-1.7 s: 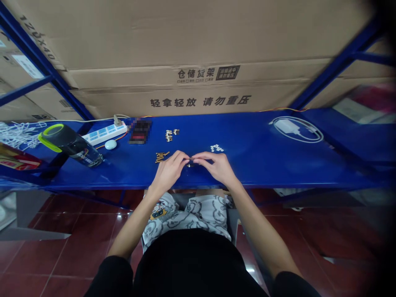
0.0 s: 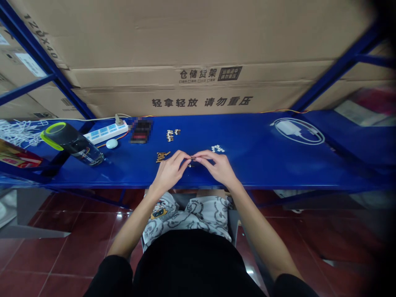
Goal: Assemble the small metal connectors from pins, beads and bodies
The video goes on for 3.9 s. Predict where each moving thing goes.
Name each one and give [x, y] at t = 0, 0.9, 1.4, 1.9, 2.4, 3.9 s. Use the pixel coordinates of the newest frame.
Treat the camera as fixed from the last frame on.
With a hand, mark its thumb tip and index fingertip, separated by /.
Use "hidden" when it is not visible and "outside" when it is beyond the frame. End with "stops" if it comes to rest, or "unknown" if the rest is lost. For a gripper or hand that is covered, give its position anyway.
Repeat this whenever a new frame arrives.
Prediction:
left hand: [190, 161]/[191, 159] [189, 160]/[190, 159] [191, 161]/[191, 160] [190, 161]/[191, 159] [192, 163]/[191, 163] [178, 164]/[189, 156]

